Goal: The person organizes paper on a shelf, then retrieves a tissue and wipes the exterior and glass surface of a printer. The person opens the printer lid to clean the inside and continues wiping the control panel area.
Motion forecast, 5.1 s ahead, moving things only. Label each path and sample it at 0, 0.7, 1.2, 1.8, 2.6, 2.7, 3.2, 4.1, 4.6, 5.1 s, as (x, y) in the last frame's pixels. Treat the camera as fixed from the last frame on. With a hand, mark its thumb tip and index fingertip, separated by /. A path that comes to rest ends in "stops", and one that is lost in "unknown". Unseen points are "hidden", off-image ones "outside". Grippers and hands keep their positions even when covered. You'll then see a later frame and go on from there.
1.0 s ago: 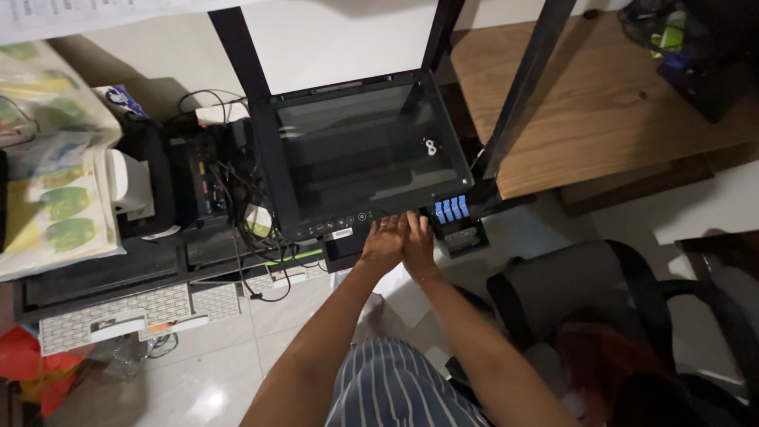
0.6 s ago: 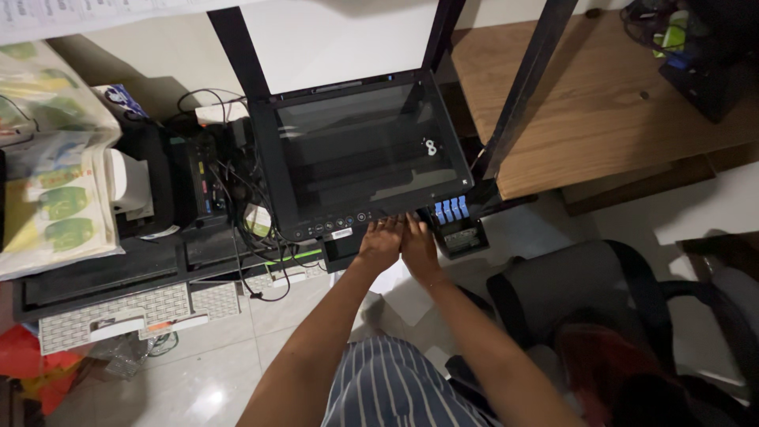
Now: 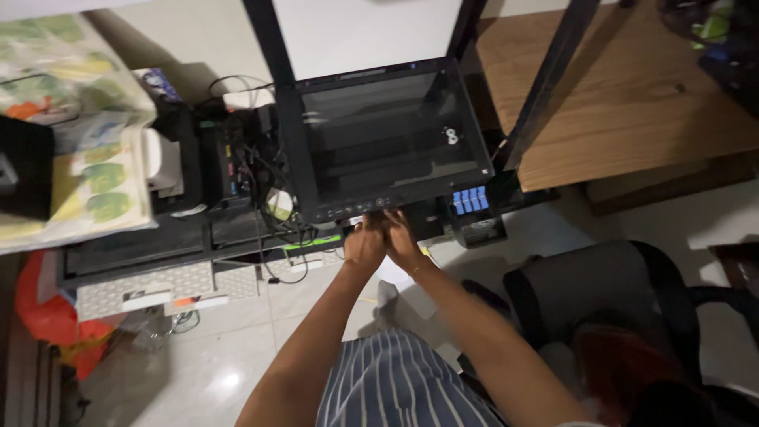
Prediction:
crumpled white tissue: hidden (348, 223) (355, 225) (426, 209) (368, 237) (351, 239) (401, 230) (373, 237) (388, 224) (280, 210)
left hand: (379, 240)/(377, 228) (351, 273)/(349, 239) (357, 273)/(355, 241) (391, 270)/(395, 235) (362, 282)/(363, 245) (351, 282)/(349, 248) (382, 277)/(388, 243) (362, 279)/(364, 248) (391, 257)/(394, 227) (290, 251)/(268, 220)
right hand: (379, 231)/(375, 224) (354, 236)/(348, 224) (358, 244)/(356, 238) (421, 232)/(427, 221) (371, 260)/(364, 249) (359, 268)/(352, 255) (406, 254)/(399, 245) (379, 259)/(373, 251) (397, 253)/(391, 236) (274, 240)/(264, 227)

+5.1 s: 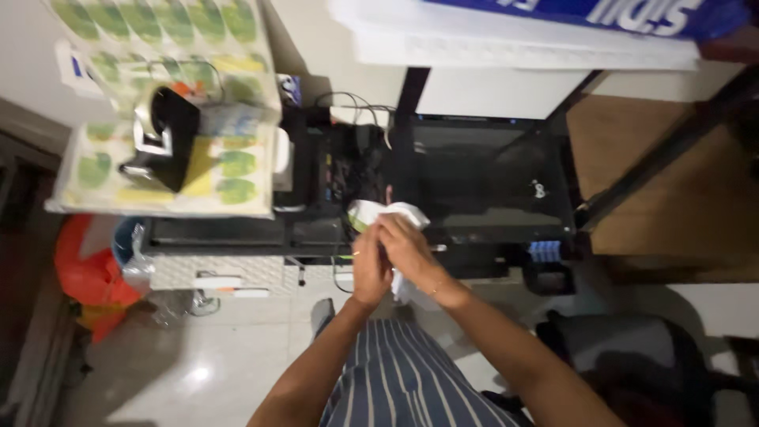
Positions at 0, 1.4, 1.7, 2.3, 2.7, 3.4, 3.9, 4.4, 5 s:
crumpled white tissue: (390, 215) (407, 140) (391, 190) (388, 160) (393, 151) (392, 195) (396, 174) (379, 191) (388, 153)
left hand: (385, 254)/(375, 222) (400, 170)/(399, 151) (394, 219)/(394, 198) (389, 168)/(393, 161) (391, 156)/(398, 152) (404, 156)/(408, 150) (385, 170)/(386, 165) (385, 194)/(388, 194) (380, 164)/(382, 160)
right hand: (383, 241)/(377, 227) (394, 170)/(400, 148) (390, 224)/(393, 201) (395, 196)/(395, 172) (397, 163)/(384, 158) (388, 221)/(395, 213) (395, 202)/(395, 182) (398, 192)/(385, 195) (394, 184)/(391, 161)

